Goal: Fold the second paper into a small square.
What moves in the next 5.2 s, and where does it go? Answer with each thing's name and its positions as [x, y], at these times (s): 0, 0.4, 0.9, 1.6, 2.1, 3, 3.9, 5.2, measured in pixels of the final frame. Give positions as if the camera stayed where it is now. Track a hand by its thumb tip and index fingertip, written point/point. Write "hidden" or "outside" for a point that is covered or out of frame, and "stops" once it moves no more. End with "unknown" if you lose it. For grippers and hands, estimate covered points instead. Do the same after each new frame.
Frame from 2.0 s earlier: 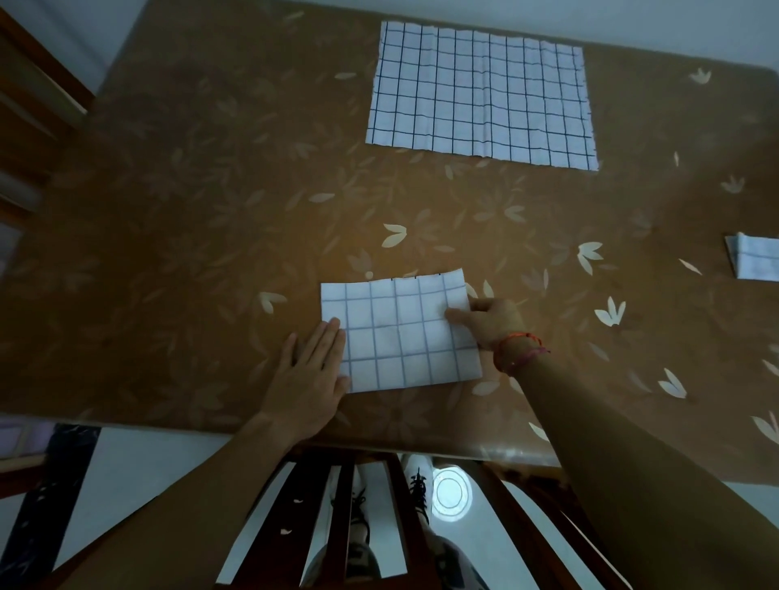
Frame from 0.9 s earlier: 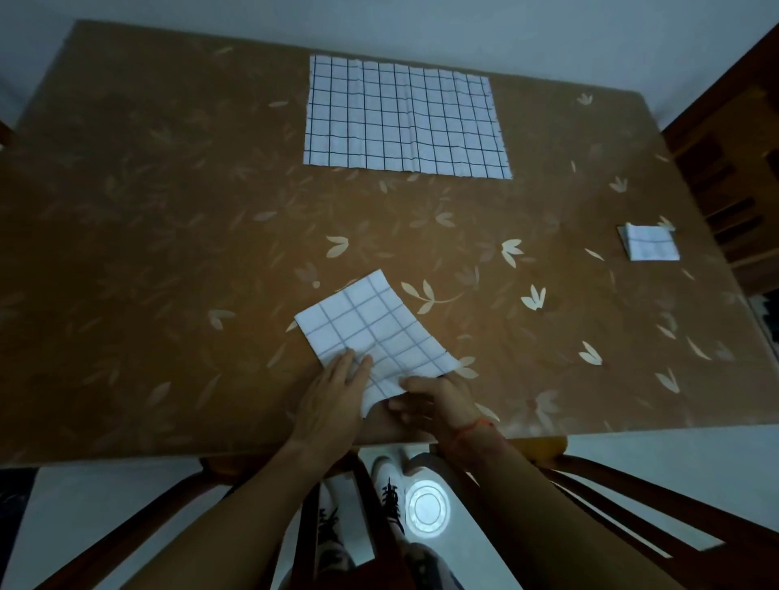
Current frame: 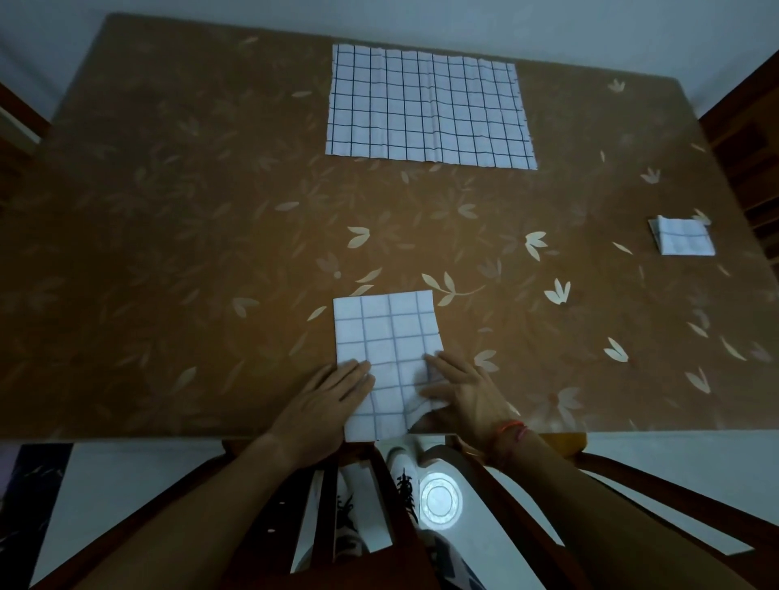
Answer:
white grid-patterned paper: [389, 364] [389, 354] [390, 339] [386, 324] stops
left hand: [337, 418]/[367, 375] [336, 398]/[351, 384] [345, 374]/[340, 380] [339, 345]/[333, 352] [341, 335]/[337, 323] [343, 333]/[339, 304] [351, 325]/[345, 293] [354, 326]/[349, 286]
right hand: [430, 422]/[422, 398] [436, 385]/[429, 367] [436, 370]/[442, 369] [425, 323]/[429, 322] [428, 332]/[436, 336] [428, 329]/[436, 330] [336, 382]/[358, 335] [409, 292]/[400, 270]

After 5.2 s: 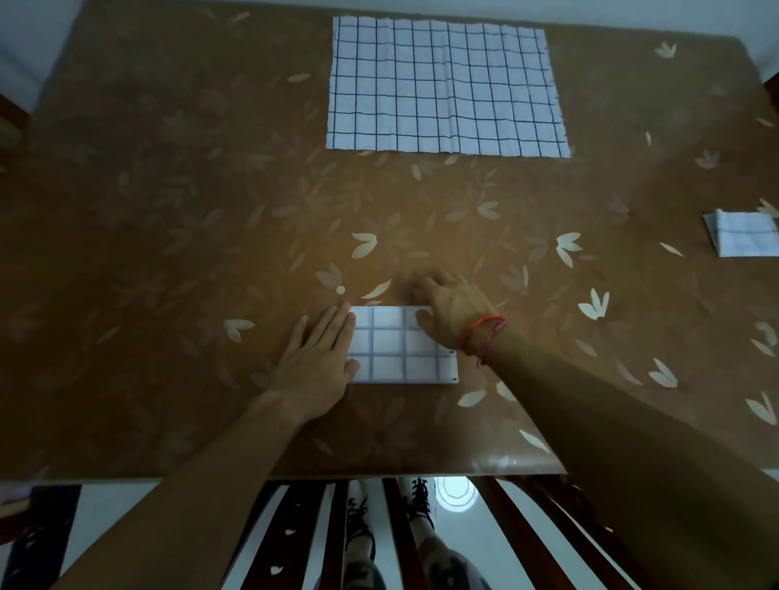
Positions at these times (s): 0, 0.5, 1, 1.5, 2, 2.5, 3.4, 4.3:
white grid-patterned paper: [399, 344] [401, 344] [403, 346] [416, 355] [417, 387] [414, 380] [414, 364] [416, 364]
left hand: [359, 352]/[353, 306] [358, 352]/[352, 306] [357, 347]/[350, 302] [378, 419]/[386, 370] [358, 418]/[376, 406] [378, 403]/[370, 404] [378, 373]/[383, 346] [378, 380]/[378, 346]

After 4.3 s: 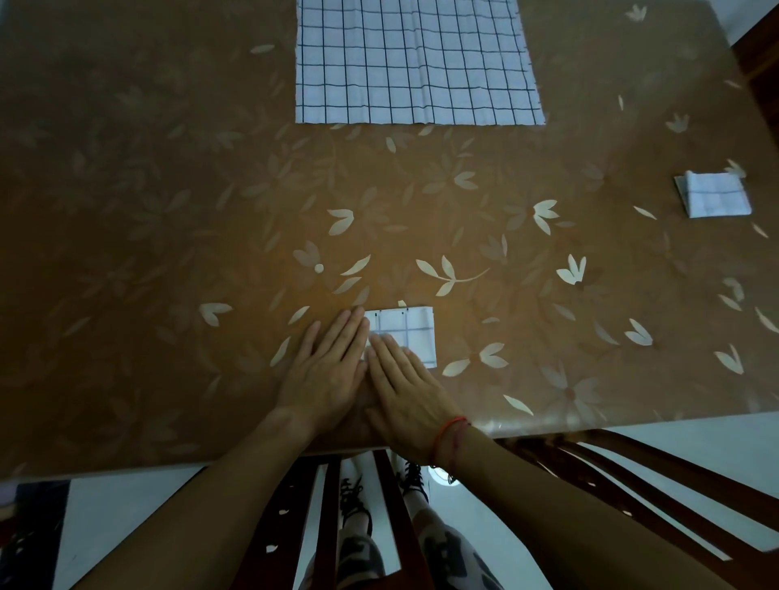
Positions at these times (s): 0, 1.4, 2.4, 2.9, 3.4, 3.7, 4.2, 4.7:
white grid-patterned paper: [399, 337] [390, 338] [469, 312] [528, 318] [536, 298] [527, 295] stops
left hand: [361, 354]/[361, 321] [367, 347]/[373, 292] [439, 315]/[430, 307] [498, 314]/[493, 307] [508, 295]/[503, 289] [503, 292]/[498, 288] [501, 292]/[492, 288] [502, 301]/[492, 293]
right hand: [366, 400]/[373, 349] [404, 333]/[396, 291] [502, 313]/[502, 312] [560, 313]/[558, 320] [564, 295]/[561, 296] [553, 289]/[551, 292] [552, 291]/[549, 288] [550, 292]/[546, 286]

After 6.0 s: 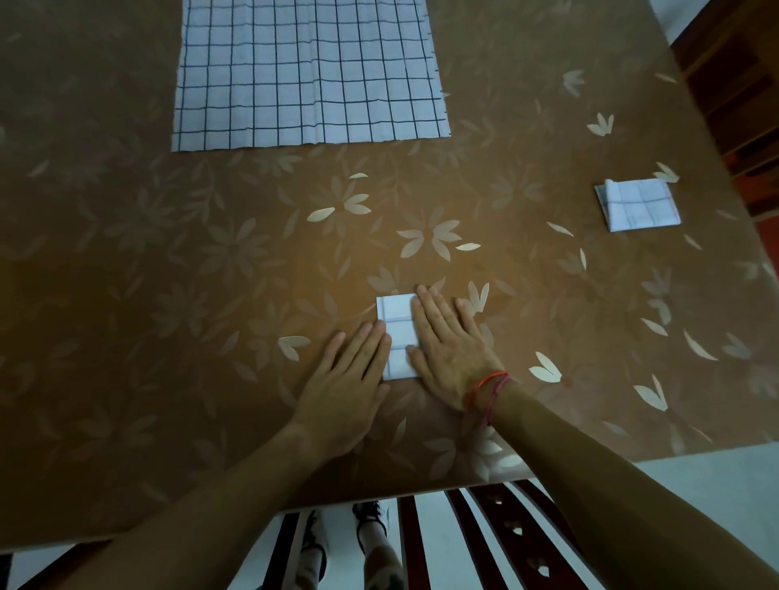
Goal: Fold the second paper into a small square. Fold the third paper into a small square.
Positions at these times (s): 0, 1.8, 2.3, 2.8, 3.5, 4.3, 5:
white grid-patterned paper: [405, 336] [414, 335] [414, 334] [416, 337] [428, 327] stops
left hand: [388, 378]/[382, 336] [386, 332]/[377, 340] [385, 332]/[377, 338] [369, 315]/[358, 337] [215, 269]/[179, 203] [222, 166]/[207, 135] [237, 148]/[213, 126]
right hand: [413, 344]/[421, 300] [442, 325]/[448, 332] [444, 320]/[446, 328] [434, 290]/[442, 287] [371, 290]/[391, 255] [344, 156]/[363, 113] [351, 149]/[379, 123]

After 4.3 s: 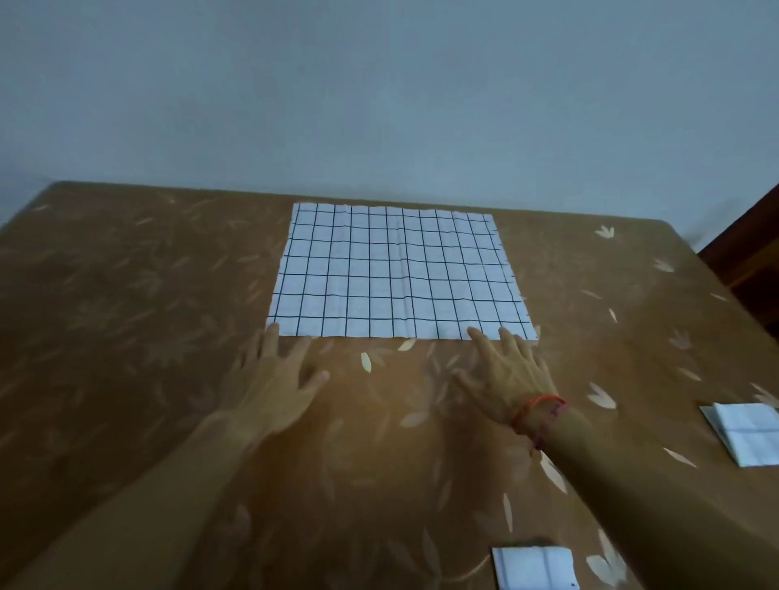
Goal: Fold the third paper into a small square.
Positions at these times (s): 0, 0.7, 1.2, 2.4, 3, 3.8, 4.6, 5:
white grid-patterned paper: [398, 270] [396, 273] [400, 276] [357, 309] [261, 430] outside outside outside
left hand: [326, 367]/[312, 330] [334, 341]/[310, 314] [297, 334]/[301, 333] [376, 394]/[387, 391] outside/[189, 577] outside outside outside
right hand: [453, 365]/[470, 323] [446, 348]/[469, 322] [457, 344]/[469, 339] [397, 394]/[408, 377] [411, 532]/[387, 547] outside outside outside

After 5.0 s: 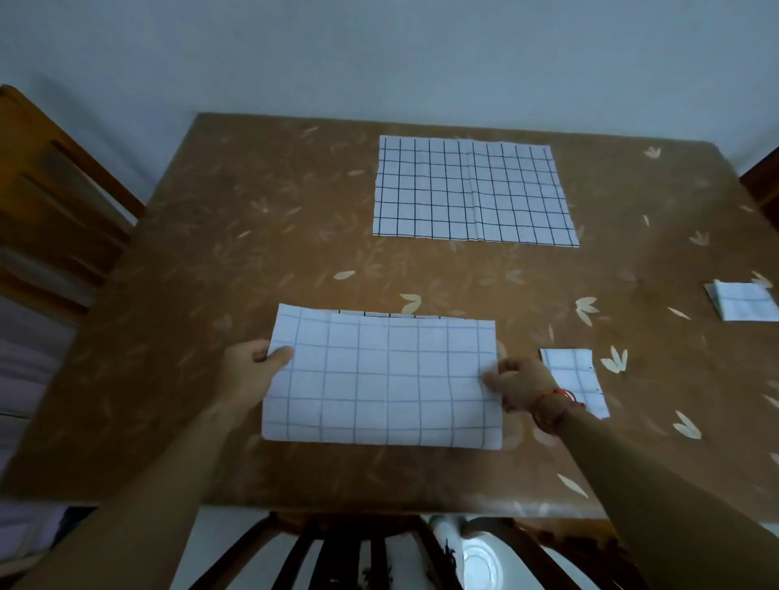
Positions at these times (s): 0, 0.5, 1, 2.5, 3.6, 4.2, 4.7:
left hand: [289, 348]/[289, 352] [292, 393]/[271, 373] [293, 430]/[275, 410] [381, 481]/[377, 434] [322, 479]/[301, 436] [373, 471]/[357, 430] [417, 459]/[404, 415]
right hand: [484, 374]/[490, 379] [479, 375]/[491, 372] [483, 425]/[499, 413] [379, 487]/[391, 442] [433, 491]/[459, 448] [477, 461]/[484, 423] [495, 406]/[499, 402]

